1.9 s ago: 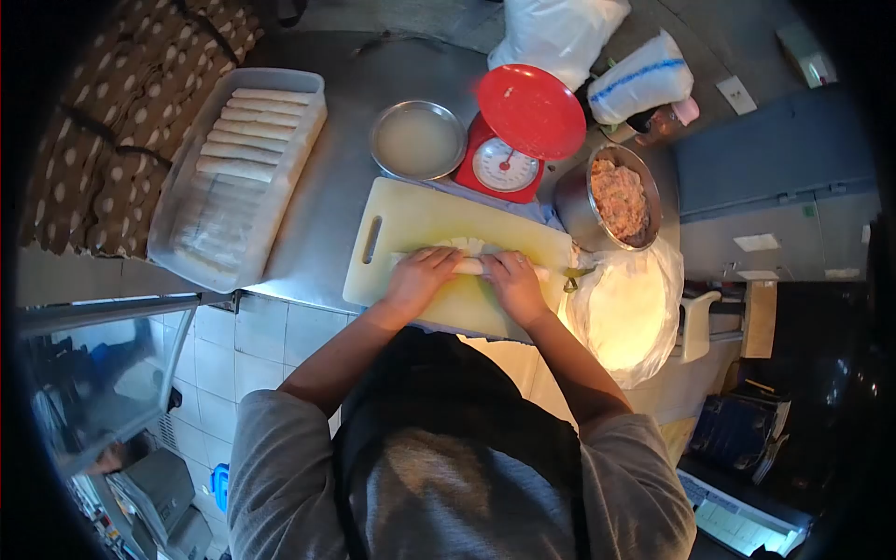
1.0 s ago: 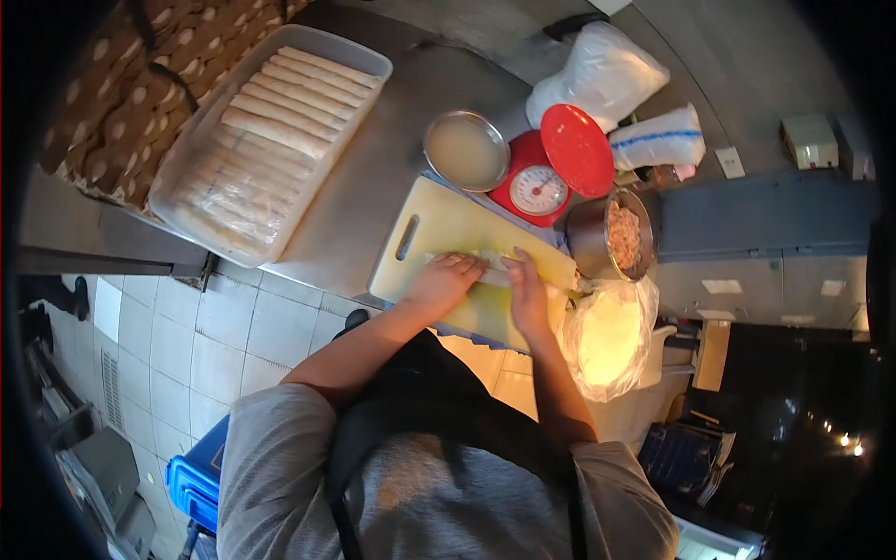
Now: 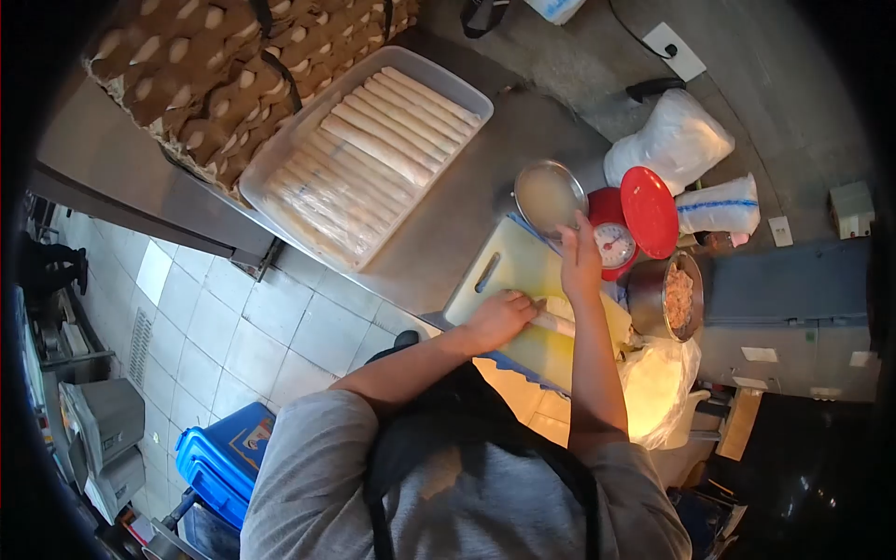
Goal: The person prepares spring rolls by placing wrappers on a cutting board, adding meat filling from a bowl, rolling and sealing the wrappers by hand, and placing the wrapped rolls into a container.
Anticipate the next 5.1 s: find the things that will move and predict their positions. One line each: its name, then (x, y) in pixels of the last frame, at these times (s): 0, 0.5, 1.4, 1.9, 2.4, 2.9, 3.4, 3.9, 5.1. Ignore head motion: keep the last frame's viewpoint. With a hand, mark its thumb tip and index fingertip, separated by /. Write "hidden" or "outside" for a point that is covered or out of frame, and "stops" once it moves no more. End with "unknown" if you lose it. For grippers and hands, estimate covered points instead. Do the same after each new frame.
spring roll: (542, 319) (553, 322) (569, 333) (570, 318) (558, 351) (579, 327) (577, 317) (646, 346) (662, 361)
left hand: (527, 327)/(543, 307) (525, 324)/(532, 296) (541, 336)/(553, 320) (549, 301)/(553, 299) (541, 355)/(553, 341) (567, 304)/(579, 282) (615, 317)/(602, 313) (654, 353)/(648, 341) (669, 385)/(663, 374)
right hand: (566, 231)/(574, 214) (549, 318)/(563, 294) (588, 343)/(601, 327) (589, 327)/(592, 320) (567, 369)/(573, 350) (559, 334)/(570, 312) (570, 344)/(570, 331) (640, 393)/(658, 350) (690, 392)/(668, 359)

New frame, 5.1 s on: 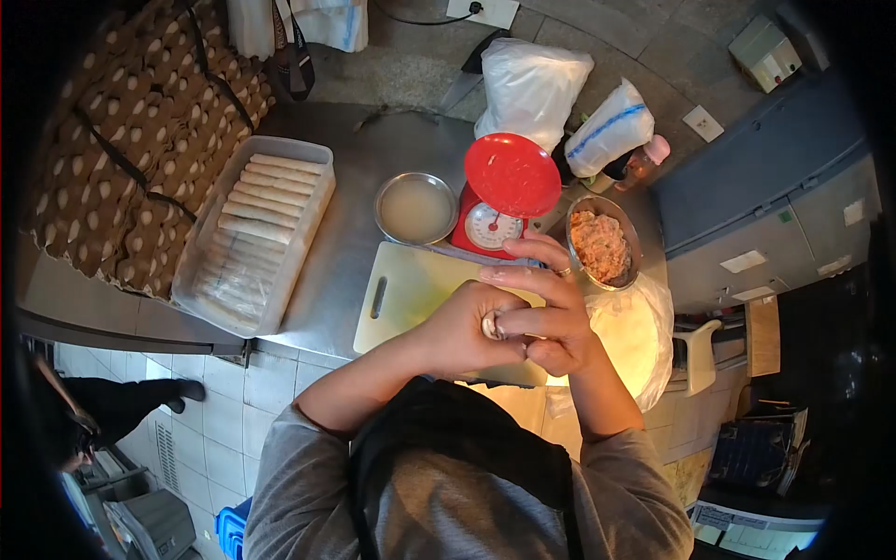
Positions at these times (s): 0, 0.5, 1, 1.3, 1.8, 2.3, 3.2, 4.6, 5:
spring roll: (491, 329) (484, 319) (437, 272) (472, 292) (459, 295) (481, 310) (476, 312) (488, 314) (471, 303)
left hand: (527, 352)/(515, 343) (517, 335)/(506, 330) (452, 235)/(444, 248) (405, 272)/(407, 266) (488, 308)/(477, 300) (503, 320)/(496, 308) (501, 329)/(484, 326) (522, 322)/(498, 320) (472, 261)/(449, 246)
right hand: (527, 357)/(498, 325) (509, 343)/(492, 319) (459, 307)/(458, 266) (520, 309)/(514, 279) (460, 350)/(465, 312) (477, 337)/(482, 308) (492, 353)/(486, 322) (488, 340)/(495, 320) (483, 343)/(489, 295)

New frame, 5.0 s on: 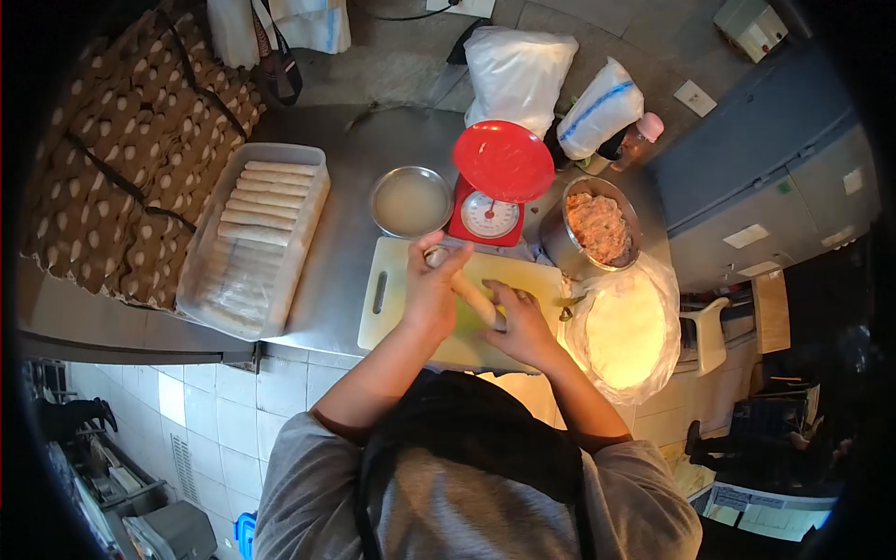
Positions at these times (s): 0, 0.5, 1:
spring roll: (469, 291) (465, 304) (461, 312)
left hand: (467, 249)/(443, 235) (433, 293)/(428, 284) (429, 301)/(425, 298)
right hand: (484, 330)/(488, 282) (504, 333)/(499, 312) (505, 341)/(496, 322)

